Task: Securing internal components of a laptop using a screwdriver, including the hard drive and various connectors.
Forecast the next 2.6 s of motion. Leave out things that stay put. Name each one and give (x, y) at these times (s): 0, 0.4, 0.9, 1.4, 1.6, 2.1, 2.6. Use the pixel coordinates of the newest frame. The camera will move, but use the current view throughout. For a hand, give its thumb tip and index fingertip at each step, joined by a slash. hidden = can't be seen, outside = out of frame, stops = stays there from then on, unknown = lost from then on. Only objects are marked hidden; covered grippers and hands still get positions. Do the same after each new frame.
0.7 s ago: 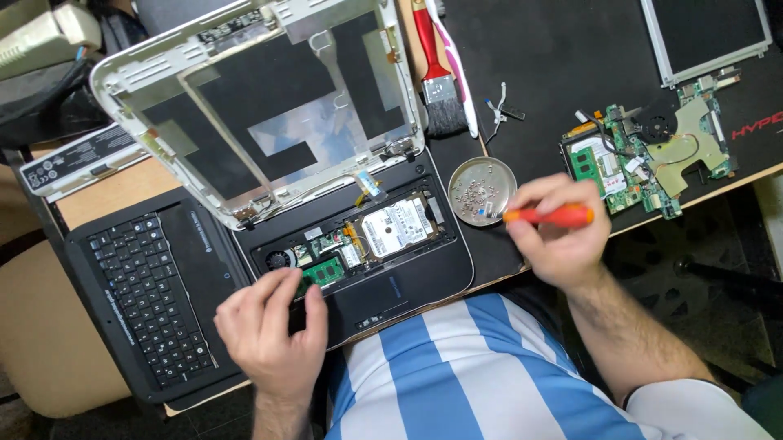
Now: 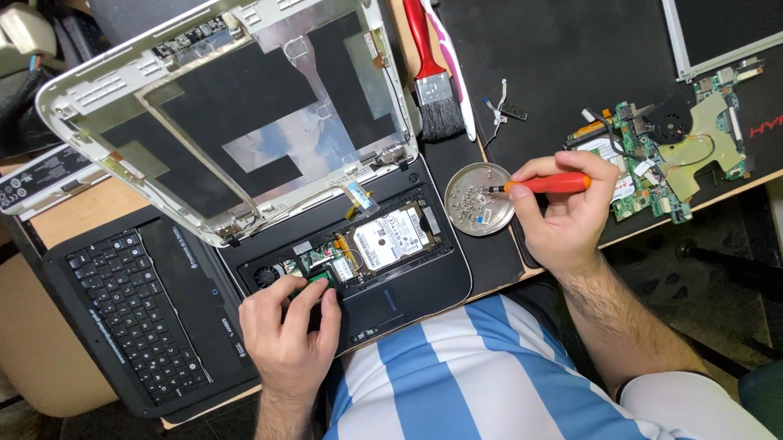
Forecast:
red and orange screwdriver: (542, 185) (535, 185) (543, 182) (421, 233) (378, 237) (375, 241) (373, 244)
left hand: (326, 286)/(321, 282) (326, 286)/(322, 283) (329, 289)/(320, 310) (335, 290)/(317, 293) (332, 280)/(308, 275) (321, 276)/(317, 272) (324, 277)/(315, 267)
right hand: (517, 185)/(559, 162) (511, 185)/(549, 165) (522, 181)/(560, 159) (401, 247)/(434, 202) (366, 241)/(381, 206) (360, 248)/(374, 204) (358, 250)/(375, 206)

